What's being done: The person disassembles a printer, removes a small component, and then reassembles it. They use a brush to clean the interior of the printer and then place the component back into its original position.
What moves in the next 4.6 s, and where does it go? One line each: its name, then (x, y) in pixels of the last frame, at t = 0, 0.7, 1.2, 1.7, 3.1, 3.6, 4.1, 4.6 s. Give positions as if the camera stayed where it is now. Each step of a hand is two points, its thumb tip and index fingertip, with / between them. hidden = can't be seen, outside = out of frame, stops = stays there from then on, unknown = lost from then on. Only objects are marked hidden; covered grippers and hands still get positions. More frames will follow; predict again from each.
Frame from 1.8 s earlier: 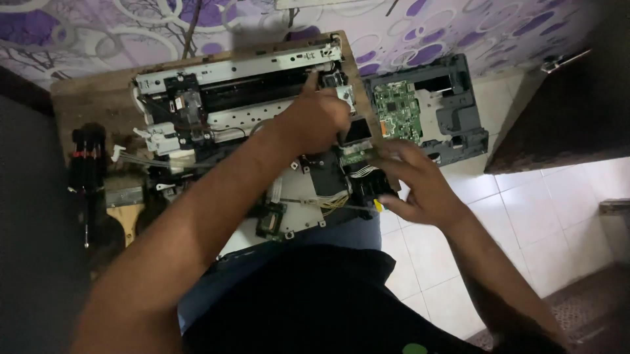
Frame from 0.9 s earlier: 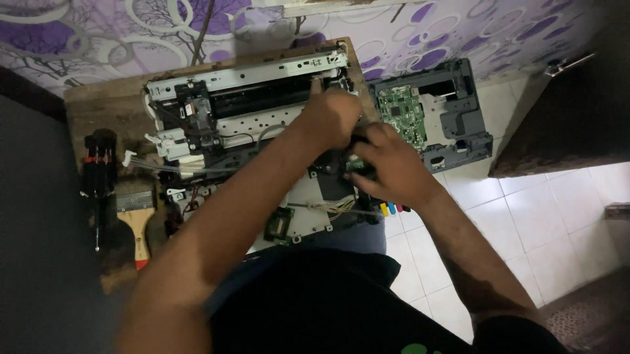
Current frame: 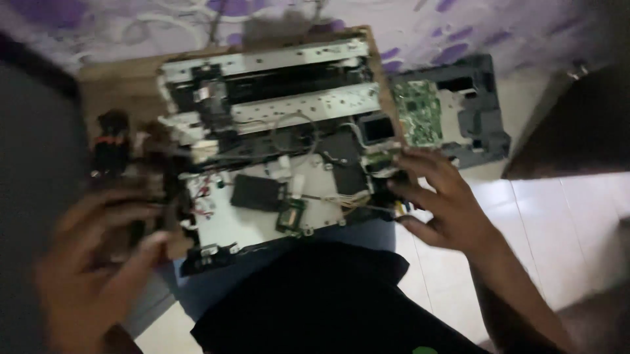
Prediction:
left hand: (162, 229)/(153, 214) (156, 246)/(155, 228) (164, 234)/(164, 223) (166, 236)/(167, 227) (176, 233)/(173, 231) (174, 233)/(173, 229) (111, 205)/(76, 193) (126, 179)/(97, 183)
right hand: (400, 221)/(390, 187) (303, 255)/(297, 239) (292, 263)/(286, 260) (278, 258)/(274, 259) (276, 259)/(270, 256) (274, 259)/(271, 256) (275, 260)/(272, 257) (288, 260)/(280, 251)

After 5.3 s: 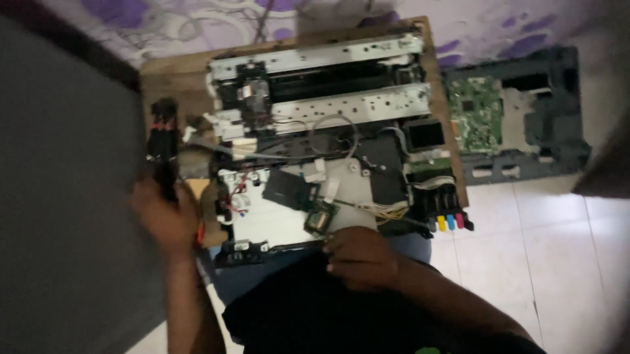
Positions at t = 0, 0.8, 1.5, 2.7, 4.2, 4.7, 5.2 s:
small black and grey printer component: (255, 96) (255, 96) (255, 96) (254, 101) (243, 81) (237, 124) (221, 130)
left hand: (177, 186)/(155, 176) (177, 185)/(157, 170) (196, 192)/(201, 155) (235, 125)/(239, 105) (263, 102)/(220, 83) (231, 142)/(229, 121) (217, 152)/(221, 124)
right hand: (343, 282)/(329, 267) (423, 266)/(443, 259) (493, 139)/(448, 90) (484, 127)/(445, 95) (465, 129)/(447, 93) (461, 126)/(447, 96) (462, 123)/(448, 94)

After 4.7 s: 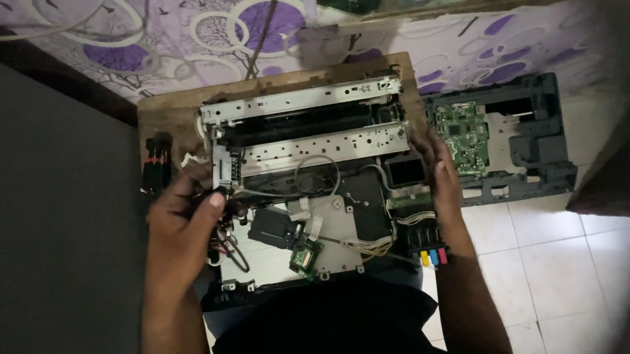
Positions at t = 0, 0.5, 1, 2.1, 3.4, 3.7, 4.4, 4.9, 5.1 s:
small black and grey printer component: (225, 169) (210, 176) (178, 178) (128, 222) (138, 217) (146, 218) stops
grey tubing with white connector: (258, 194) (258, 194) (258, 194) (258, 194) (216, 187) (218, 188) (213, 212) (210, 223) (212, 219)
left hand: (217, 194)/(216, 170) (203, 204)/(208, 173) (174, 213)/(176, 182) (122, 255)/(143, 228) (119, 256)/(124, 224) (125, 257)/(131, 224) stops
right hand: (441, 164)/(429, 131) (441, 162)/(429, 130) (457, 157)/(448, 137) (429, 142)/(425, 132) (235, 199)/(239, 185) (230, 197)/(236, 185) (241, 213)/(233, 212) stops

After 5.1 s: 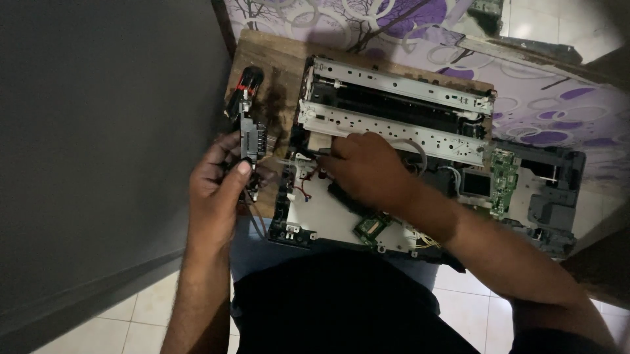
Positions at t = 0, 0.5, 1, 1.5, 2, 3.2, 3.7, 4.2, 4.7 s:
grey tubing with white connector: (293, 162) (305, 134) (301, 140) (285, 171) (282, 170) (286, 150) (284, 147) (278, 200) (286, 181)
right hand: (328, 167)/(323, 162) (332, 169)/(324, 151) (334, 158)/(327, 150) (318, 174)/(313, 169) (314, 169)/(312, 167) (314, 176)/(305, 157) (317, 160)/(306, 155) (309, 189)/(300, 193) (328, 182)/(318, 174)

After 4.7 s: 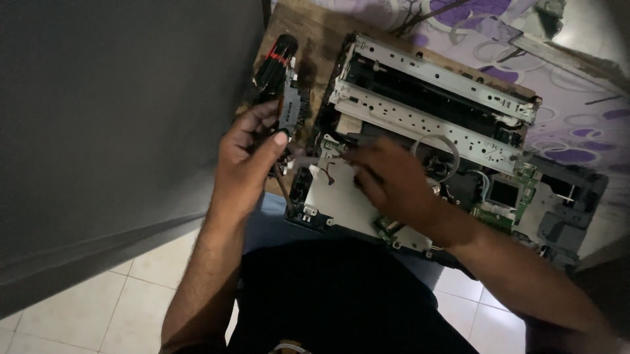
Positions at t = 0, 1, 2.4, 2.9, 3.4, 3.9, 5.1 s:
small black and grey printer component: (291, 109) (284, 107) (407, 121) (408, 113) (400, 112) (401, 113) (396, 116)
grey tubing with white connector: (313, 160) (305, 178) hidden hidden hidden hidden hidden
left hand: (283, 135)/(278, 106) (274, 136)/(274, 104) (406, 147)/(396, 99) (394, 145)/(371, 81) (363, 141)/(364, 123) (365, 143)/(360, 127) (356, 133)/(354, 114)
right hand: (355, 167)/(345, 158) (335, 172)/(342, 169) (446, 113)/(455, 90) (448, 102)/(450, 76) (445, 86)/(446, 62) (447, 84)/(451, 37) (443, 85)/(436, 52)

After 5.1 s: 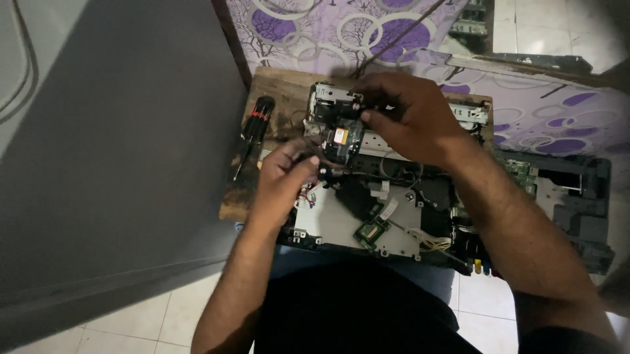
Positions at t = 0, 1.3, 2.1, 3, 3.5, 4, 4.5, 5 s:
small black and grey printer component: (344, 139) (326, 120) (323, 118) (326, 122) stops
left hand: (317, 159)/(316, 145) (312, 140)/(304, 138) (313, 136)/(307, 130) (313, 140)/(310, 128) (306, 133)/(304, 121) (337, 89)/(359, 67) (362, 92)/(379, 76) (360, 100)/(377, 83)
right hand: (369, 108)/(355, 87) (338, 96)/(330, 81) (334, 96)/(331, 84) (349, 102)/(345, 78) (550, 209)/(547, 184) (473, 289)/(464, 278) (418, 288)/(405, 273) (451, 260)/(435, 255)

